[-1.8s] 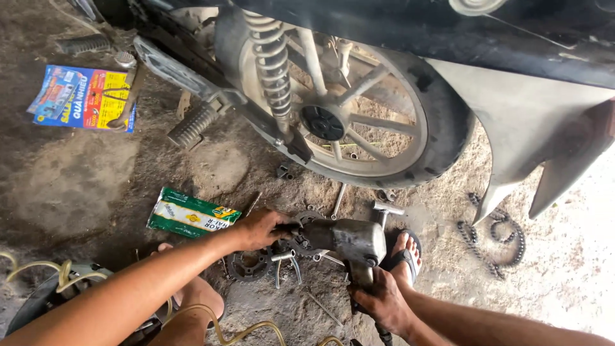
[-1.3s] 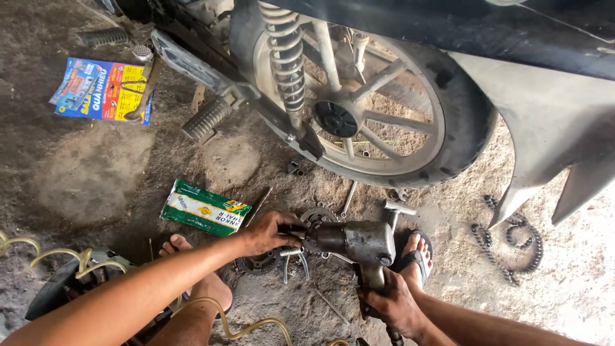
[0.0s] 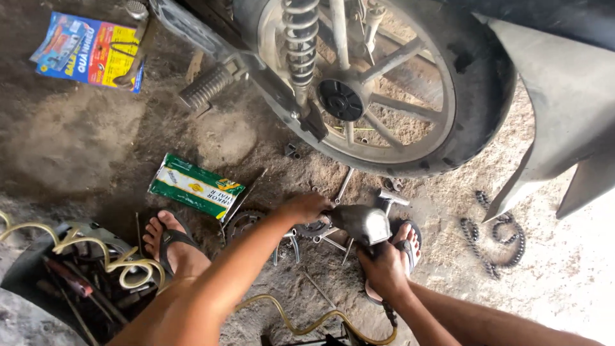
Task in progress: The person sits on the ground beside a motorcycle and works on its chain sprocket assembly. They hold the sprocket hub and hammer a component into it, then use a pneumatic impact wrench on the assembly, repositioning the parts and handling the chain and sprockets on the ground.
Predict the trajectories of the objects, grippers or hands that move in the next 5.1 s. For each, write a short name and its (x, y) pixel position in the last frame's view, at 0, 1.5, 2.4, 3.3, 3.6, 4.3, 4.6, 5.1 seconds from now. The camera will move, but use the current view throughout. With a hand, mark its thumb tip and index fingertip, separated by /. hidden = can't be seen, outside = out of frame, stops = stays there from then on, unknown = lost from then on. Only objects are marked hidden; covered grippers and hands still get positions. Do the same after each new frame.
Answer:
grey pneumatic impact wrench: (365, 224) (351, 229) (350, 229) (350, 222) (353, 221) (378, 208) (389, 207) (392, 214)
long steel socket: (326, 216) hidden hidden hidden hidden (331, 200) (330, 195) (330, 191)
yellow coiled air hose: (240, 305) (249, 309) (221, 299) (215, 288) (245, 306) (242, 309) (238, 313) (241, 307)
left hand: (328, 213)/(339, 215) (325, 227)/(335, 222) (315, 191)/(304, 195) (313, 189)/(305, 186) (324, 224)/(333, 215) (331, 209)/(335, 197) (331, 201)/(337, 196) (331, 199)/(337, 183)
right hand: (359, 251)/(364, 248) (346, 259)/(350, 253) (346, 259)/(347, 255) (346, 252)/(349, 250) (346, 248)/(353, 256) (366, 238)/(366, 240) (377, 236)/(380, 232) (378, 239)/(381, 244)

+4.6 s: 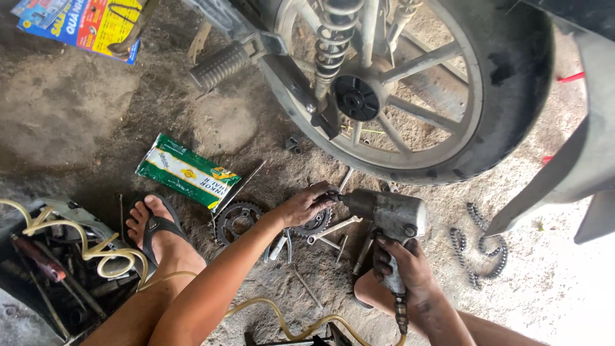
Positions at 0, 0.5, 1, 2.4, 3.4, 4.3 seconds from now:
grey pneumatic impact wrench: (396, 214) (400, 222) (396, 219) (360, 210) (342, 211) (358, 202)
long steel socket: (332, 196) (337, 192) (333, 179) hidden hidden hidden
yellow coiled air hose: (233, 310) (239, 304) (194, 285) (215, 283) (214, 284) (221, 266)
left hand: (333, 202)/(338, 197) (337, 200)/(345, 185) (316, 174)/(315, 167) (328, 209)/(329, 204) (305, 193)/(297, 194) (324, 205)/(334, 203)
right hand: (381, 242)/(383, 238) (384, 245)/(386, 250) (385, 239)/(383, 246) (351, 235)/(353, 220) (331, 234)/(332, 228) (349, 226)/(346, 230)

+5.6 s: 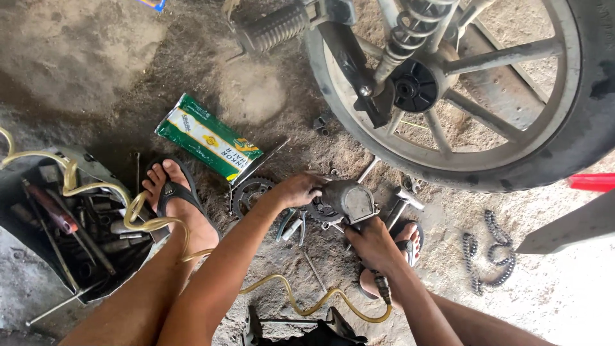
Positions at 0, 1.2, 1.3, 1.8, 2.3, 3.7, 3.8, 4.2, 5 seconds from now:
grey pneumatic impact wrench: (353, 201) (337, 199) (341, 198) (335, 207) (343, 200) (336, 194) (341, 192) (340, 194) (378, 204)
sprocket hub assembly: (323, 205) (321, 196) (322, 196) (325, 194) (327, 191) (326, 188) (325, 188) (327, 189) (327, 199)
yellow coiled air hose: (204, 253) (162, 286) (163, 291) (170, 311) (176, 326) (163, 309) (166, 308) (169, 321) outside
left hand: (322, 192)/(332, 183) (318, 205)/(301, 196) (322, 207)/(305, 198) (321, 210)/(306, 203) (325, 209)/(303, 195) (326, 207)/(304, 190) (325, 206)/(304, 190) (328, 205)/(307, 190) (319, 185)/(332, 181)
right hand: (347, 230)/(347, 218) (334, 224)/(337, 215) (335, 226)/(337, 219) (336, 231)/(338, 226) (340, 228)/(344, 211) (333, 221)/(334, 211) (341, 219)/(342, 215) (334, 218)/(337, 215) (356, 223)/(352, 224)

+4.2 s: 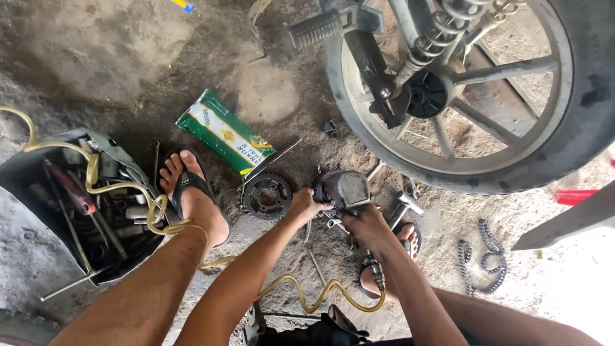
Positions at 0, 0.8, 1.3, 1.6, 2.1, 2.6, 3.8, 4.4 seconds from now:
grey pneumatic impact wrench: (349, 188) (384, 194) (403, 200) (404, 207) (373, 244) (353, 253) stops
metal hammer: (407, 206) (407, 206) (407, 206) (407, 206) (407, 206) (403, 211) (367, 188) (380, 197)
long steel socket: hidden (329, 203) (329, 203) (329, 203) (322, 203) hidden (335, 186) (337, 189)
yellow coiled air hose: (219, 261) (267, 251) (272, 234) (282, 235) (262, 231) (276, 216) stops
left hand: (331, 207)/(310, 191) (323, 187)/(335, 183) (313, 189)/(320, 184) (309, 189)/(325, 180) (320, 210)/(319, 198) (332, 184)/(335, 179) (334, 190)/(336, 179) (336, 191)/(337, 181)
right hand: (339, 216)/(341, 214) (362, 219)/(357, 220) (377, 221)/(374, 220) (378, 223)/(375, 223) (345, 247)/(337, 248) (382, 224)/(378, 225) (363, 214)/(371, 203) (364, 219)/(365, 211)

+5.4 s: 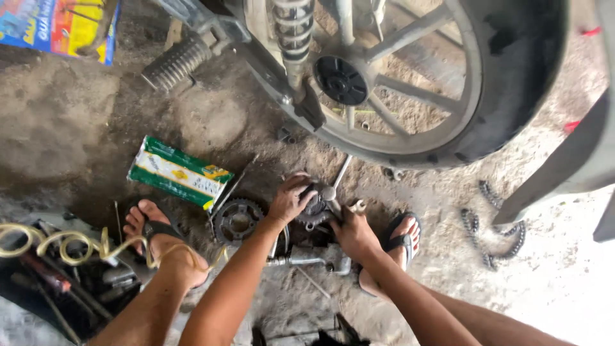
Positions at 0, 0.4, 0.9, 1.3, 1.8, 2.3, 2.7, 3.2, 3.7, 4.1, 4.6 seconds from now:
grey pneumatic impact wrench: (336, 258) (336, 258) (340, 245) (343, 248) (367, 239) (345, 203) (330, 199) (312, 191) (300, 192) (306, 192) (310, 191)
metal hammer: (330, 197) (361, 187) (367, 188) stops
long steel socket: (311, 190) (300, 181) (266, 154) (276, 146) (291, 160) (309, 188) (312, 188) (298, 187) (293, 189) (292, 186) (292, 182)
yellow coiled air hose: (202, 268) (202, 268) (202, 268) (183, 275) (116, 330) outside outside (29, 340) outside outside outside
left hand: (315, 195)/(313, 186) (317, 202)/(308, 173) (269, 160)/(270, 149) (275, 150)/(281, 145) (295, 162)/(300, 157) (313, 197)/(319, 181) (319, 192)/(320, 183) (294, 167)/(290, 172) (294, 172)/(296, 183) (293, 175)/(294, 180) (299, 177)/(295, 185)
right hand: (336, 219)/(340, 217) (360, 204)/(368, 206) (328, 249)/(331, 250) (320, 237)/(315, 247) (359, 255)/(377, 257) (345, 236)/(352, 233) (335, 232)/(346, 227) (327, 216)/(330, 217) (317, 216)/(319, 221) stops

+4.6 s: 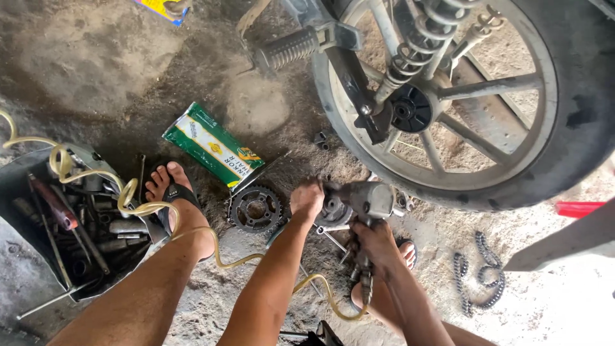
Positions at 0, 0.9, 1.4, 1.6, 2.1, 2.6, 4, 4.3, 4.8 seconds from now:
grey pneumatic impact wrench: (372, 200) (372, 203) (372, 203) (371, 202) (378, 202) (374, 201) (368, 233) (366, 232) (371, 226)
left hand: (325, 187)/(317, 193) (322, 185)/(319, 194) (322, 181)/(320, 193) (322, 179)/(319, 193) (321, 179)/(318, 188) (342, 191)/(346, 184) (339, 222)/(343, 216) (338, 197)/(345, 188) (333, 181)/(325, 180)
right hand: (354, 228)/(350, 228) (357, 231)/(355, 228) (357, 229)/(357, 226) (354, 227)/(355, 230) (359, 227)/(356, 232) (358, 227)/(355, 226) (348, 257)/(347, 266) (351, 257)/(348, 261) (352, 250)/(346, 256)

